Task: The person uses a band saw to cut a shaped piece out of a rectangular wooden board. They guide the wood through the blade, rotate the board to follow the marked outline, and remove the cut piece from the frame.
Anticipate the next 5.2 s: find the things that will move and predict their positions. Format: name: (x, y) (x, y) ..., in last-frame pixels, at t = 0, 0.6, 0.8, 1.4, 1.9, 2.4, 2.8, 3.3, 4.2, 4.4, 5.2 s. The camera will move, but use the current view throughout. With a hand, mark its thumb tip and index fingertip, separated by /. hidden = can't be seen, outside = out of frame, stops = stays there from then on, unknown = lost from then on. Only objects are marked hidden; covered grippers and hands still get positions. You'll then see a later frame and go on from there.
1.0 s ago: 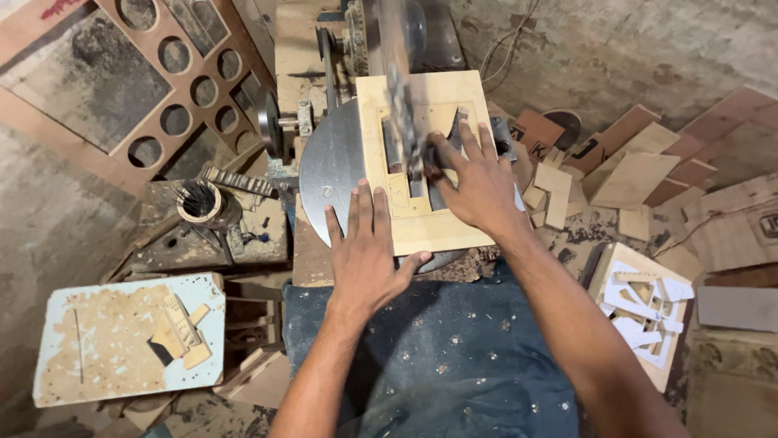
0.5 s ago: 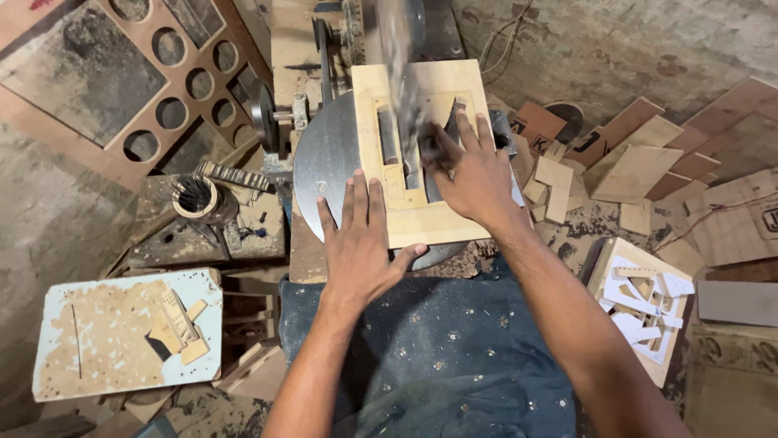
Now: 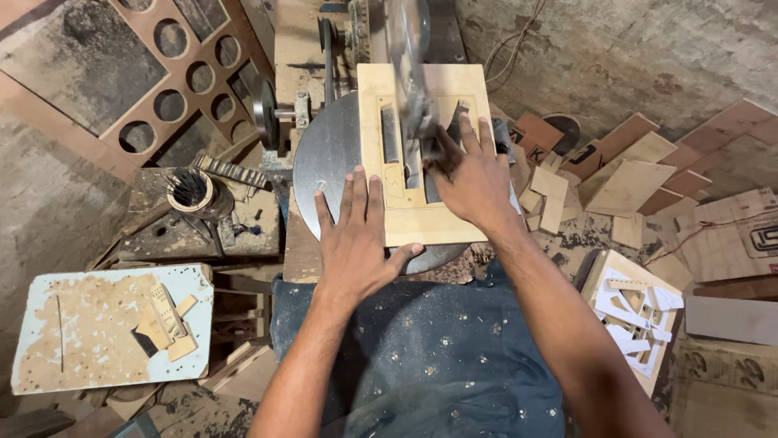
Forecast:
rectangular plywood board with cutouts: (433, 151) (432, 146) (429, 146) (427, 142) (429, 138) (427, 133) (420, 130) (400, 127) (343, 149) (335, 158) (327, 168)
left hand: (424, 244)/(369, 179) (423, 237)/(370, 175) (423, 236)/(368, 172) (421, 232)/(369, 169) (421, 227)/(370, 162) (423, 220)/(372, 160) (426, 217)/(367, 159) (409, 244)/(367, 171) (385, 216)/(383, 193) (375, 216)/(361, 180) (386, 224)/(357, 184)
right hand: (429, 167)/(434, 125) (429, 163)/(439, 121) (428, 163)/(436, 123) (431, 160)/(437, 118) (430, 156)/(437, 121) (436, 155)/(439, 111) (447, 165)/(460, 135) (408, 229)/(441, 185) (408, 200)/(430, 157) (414, 191)/(424, 148) (416, 185)/(414, 145)

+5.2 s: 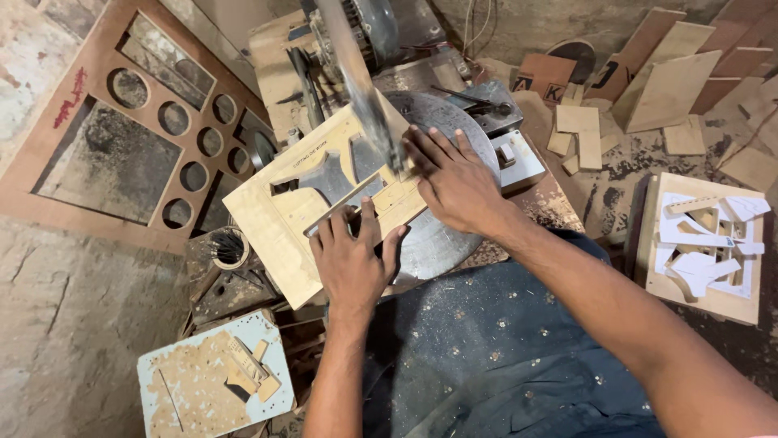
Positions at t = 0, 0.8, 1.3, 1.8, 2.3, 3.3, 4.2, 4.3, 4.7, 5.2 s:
rectangular plywood board with cutouts: (333, 195) (326, 192) (326, 191) (333, 206) (343, 229) (376, 250) (374, 244) stops
left hand: (404, 229)/(365, 200) (402, 220)/(363, 192) (405, 216)/(363, 191) (409, 224)/(364, 201) (450, 320)/(390, 255) (427, 320)/(439, 267) (418, 313)/(436, 257) (418, 309)/(437, 254) (411, 242)/(385, 200) (407, 230)/(386, 189)
right hand: (423, 180)/(409, 141) (421, 171)/(412, 133) (419, 164)/(413, 133) (415, 187)/(417, 150) (419, 178)/(413, 158) (411, 169)/(402, 151) (407, 165)/(400, 149) (408, 163)/(399, 147) (406, 160)/(400, 144) (401, 160)/(391, 143)

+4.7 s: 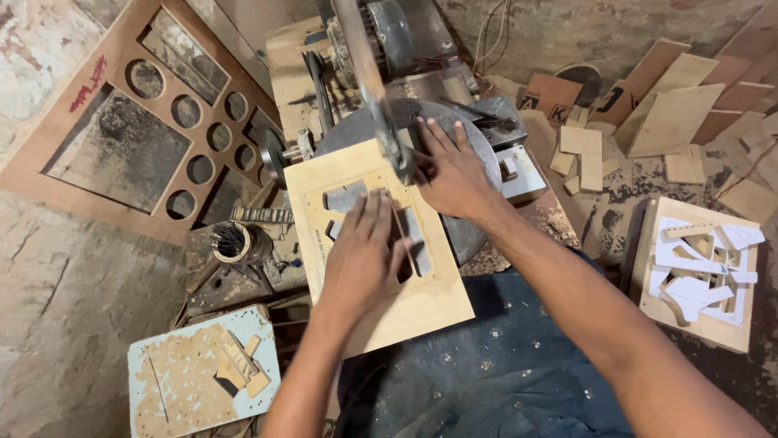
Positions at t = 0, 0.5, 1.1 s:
right hand: (411, 167)/(406, 151) (407, 166)/(398, 149) (503, 189)/(511, 148)

